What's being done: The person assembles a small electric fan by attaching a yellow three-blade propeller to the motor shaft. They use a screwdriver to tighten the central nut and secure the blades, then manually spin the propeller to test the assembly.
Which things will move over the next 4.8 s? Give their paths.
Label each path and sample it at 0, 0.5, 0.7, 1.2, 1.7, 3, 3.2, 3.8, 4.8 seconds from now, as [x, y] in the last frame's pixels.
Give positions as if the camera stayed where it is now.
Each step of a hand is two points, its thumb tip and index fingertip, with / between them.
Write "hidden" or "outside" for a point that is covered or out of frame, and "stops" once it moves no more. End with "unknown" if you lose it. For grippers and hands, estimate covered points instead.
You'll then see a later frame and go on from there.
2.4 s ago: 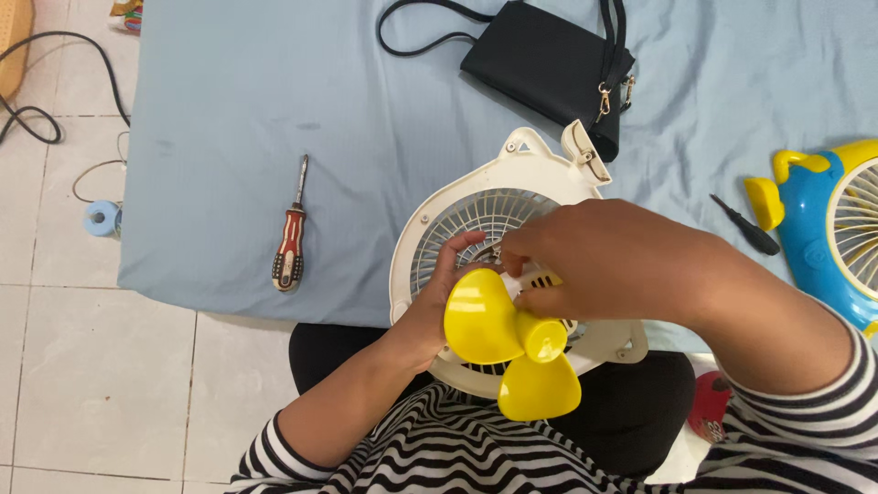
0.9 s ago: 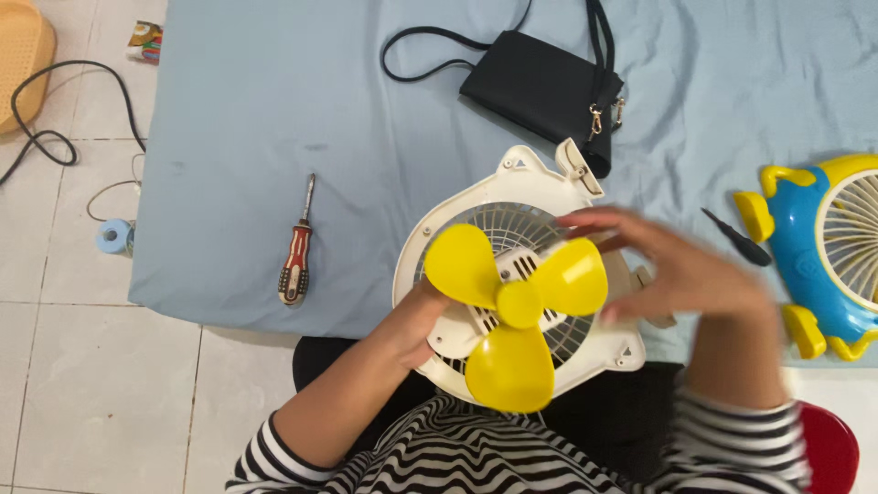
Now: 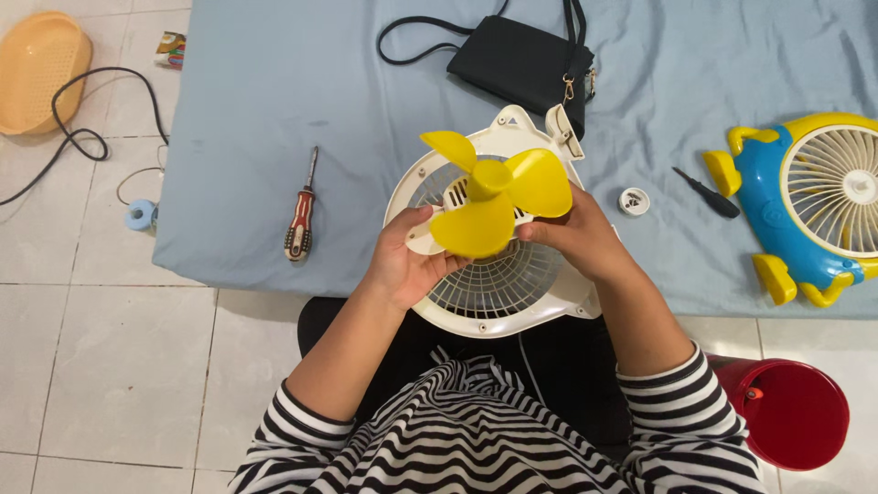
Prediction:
yellow three-blade propeller with motor: [490, 185] [484, 206] [479, 221] [497, 277] [507, 280] [506, 301] [508, 301] [508, 283] [481, 194]
left hand: [423, 204]/[457, 201] [429, 220]/[456, 207] [440, 237]/[457, 217] [438, 268]/[459, 239] [468, 268]/[484, 241] [474, 277]/[499, 247] [476, 277]/[498, 248] [475, 274]/[492, 236] [470, 190]/[479, 181]
right hand: [520, 230]/[517, 180] [520, 250]/[522, 190] [518, 258]/[526, 186] [527, 293]/[532, 221] [536, 294]/[538, 221] [533, 288]/[506, 261] [535, 284]/[508, 259] [531, 285]/[526, 214] [519, 243]/[518, 180]

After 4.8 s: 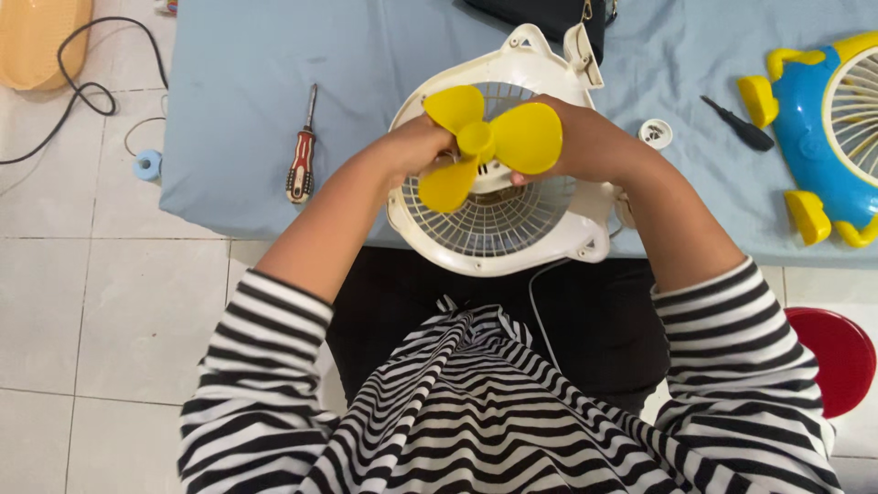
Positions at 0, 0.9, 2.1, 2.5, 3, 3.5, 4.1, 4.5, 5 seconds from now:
yellow three-blade propeller with motor: [476, 141] [473, 133] [471, 147] [478, 148] [485, 147] [492, 150] [489, 152] [484, 163] [483, 164]
white fan housing with grille: [494, 165] [494, 165] [494, 165] [481, 160] [477, 162] [479, 163] [476, 159] stops
left hand: [466, 139]/[476, 133] [467, 119]/[472, 128] [465, 133]/[475, 119] [463, 141]/[465, 125] stops
right hand: [513, 186]/[513, 124] [516, 182]/[501, 107] [527, 150]/[502, 107] [539, 175]/[521, 162] [500, 228]/[472, 204] [487, 224]/[492, 209] [565, 138]/[530, 107] [541, 153]/[511, 132] [539, 151]/[515, 139]

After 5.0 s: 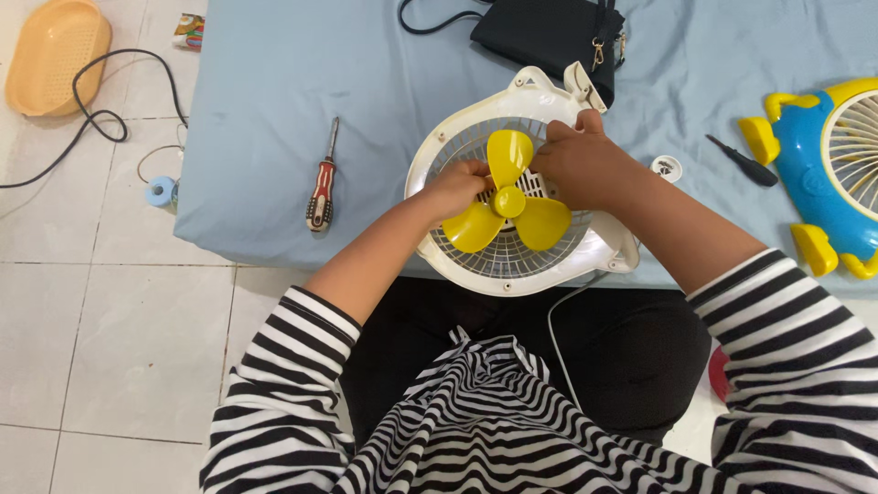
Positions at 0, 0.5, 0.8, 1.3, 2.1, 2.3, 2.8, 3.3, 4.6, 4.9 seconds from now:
white fan housing with grille: [513, 191] [512, 195] [512, 194] [503, 196] [496, 193] [495, 191] [503, 186] [506, 181] [523, 188] [525, 194]
left hand: [492, 181]/[500, 177] [488, 183]/[497, 177] [488, 185]/[498, 179] [489, 183]/[486, 179] [497, 225]/[491, 192] [498, 217]/[494, 189] [501, 222]/[496, 187] [504, 235]/[482, 181] [483, 209]/[477, 202] [484, 214]/[481, 199]
right hand: [563, 188]/[540, 178] [559, 189]/[536, 176] [565, 194]/[535, 175] [557, 194]/[550, 187] [552, 191]/[534, 171] [553, 191]/[538, 175] [554, 185]/[534, 177] [557, 207]/[546, 177] [541, 231]/[529, 172] [547, 234]/[524, 178]

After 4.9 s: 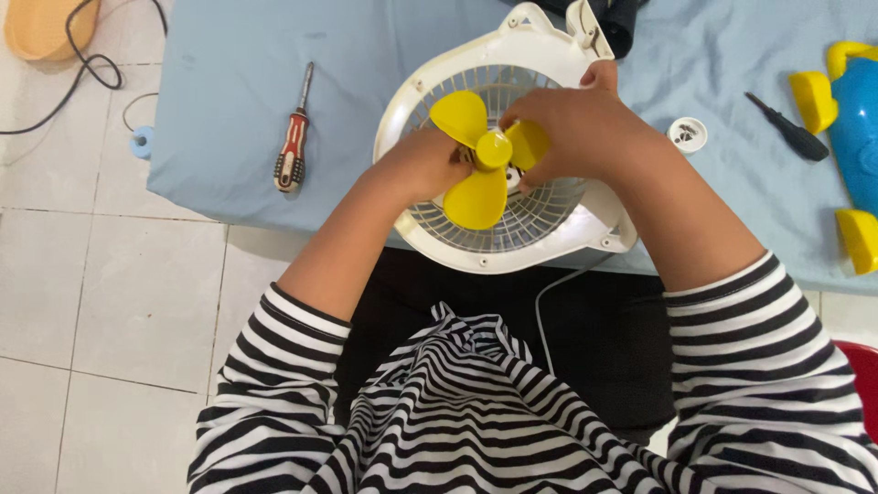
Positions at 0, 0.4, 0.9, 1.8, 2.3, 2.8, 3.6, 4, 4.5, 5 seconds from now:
yellow three-blade propeller with motor: [492, 151] [488, 151] [489, 148] [488, 156] [485, 155] [485, 157] [476, 171] [473, 174] [477, 173] [483, 169]
white fan housing with grille: [495, 152] [490, 154] [490, 151] [495, 154] [491, 165] [487, 190] [488, 204] [485, 206] [482, 205] [487, 189]
left hand: [466, 171]/[466, 152] [468, 171]/[468, 154] [464, 170]/[460, 167] [465, 174]/[460, 163] [496, 216]/[462, 168] [482, 202]/[460, 164] [490, 202]/[473, 162] [490, 206]/[470, 165] [486, 220]/[469, 164] [436, 198]/[450, 174]
right hand: [530, 197]/[508, 129] [521, 198]/[503, 129] [521, 200]/[505, 126] [524, 209]/[503, 132] [519, 199]/[498, 129] [516, 192]/[526, 158] [516, 203]/[536, 174] [514, 206]/[536, 174] [516, 204]/[544, 170] unknown

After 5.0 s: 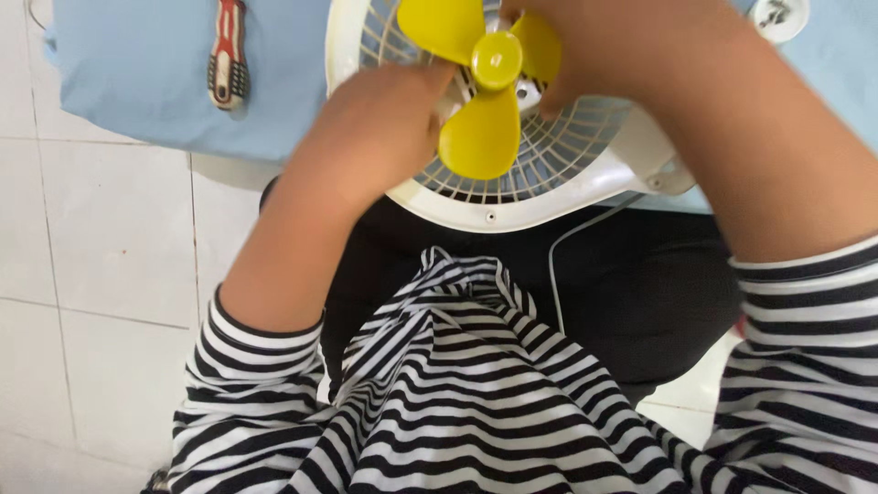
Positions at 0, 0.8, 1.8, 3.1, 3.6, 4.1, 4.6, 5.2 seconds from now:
yellow three-blade propeller with motor: [495, 63] [480, 66] [498, 64] [494, 75] [509, 54] [519, 62] stops
white fan housing with grille: [499, 96] [501, 54] [522, 64] stops
red-handled screwdriver: [229, 45] [229, 45] [229, 45] outside [735, 104] [640, 89] [629, 91] [605, 77]
left hand: [425, 116]/[444, 77] [434, 136]/[434, 140] [312, 141]/[304, 107] [555, 210]/[491, 75] [487, 179]/[512, 58] [482, 181]/[518, 69] [483, 183]/[515, 71] [483, 185]/[515, 76]

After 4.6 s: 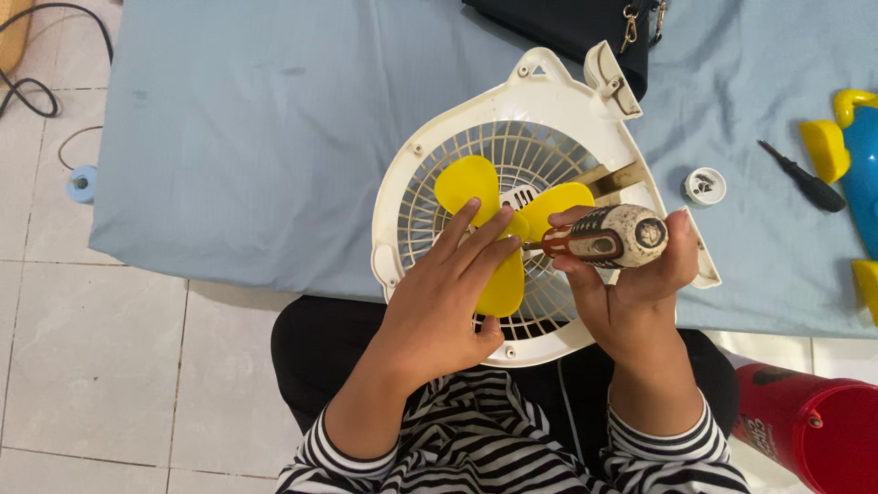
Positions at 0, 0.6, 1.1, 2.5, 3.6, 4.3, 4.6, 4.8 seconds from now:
yellow three-blade propeller with motor: [512, 226] [512, 226] [514, 232] [505, 239] [505, 233] [502, 236] stops
red-handled screwdriver: [594, 239] [576, 230] [574, 185] [558, 225] [568, 227] [551, 238] stops
left hand: [489, 323]/[514, 244] [490, 326]/[515, 249] [508, 341]/[532, 267] [505, 357]/[510, 272] [509, 346]/[519, 274] stops
right hand: [555, 259]/[665, 217] [548, 252]/[657, 217] [531, 233]/[626, 179] [502, 318]/[563, 287] [527, 306]/[605, 259] [523, 309]/[600, 279] [555, 311]/[601, 290] [522, 309]/[602, 275]

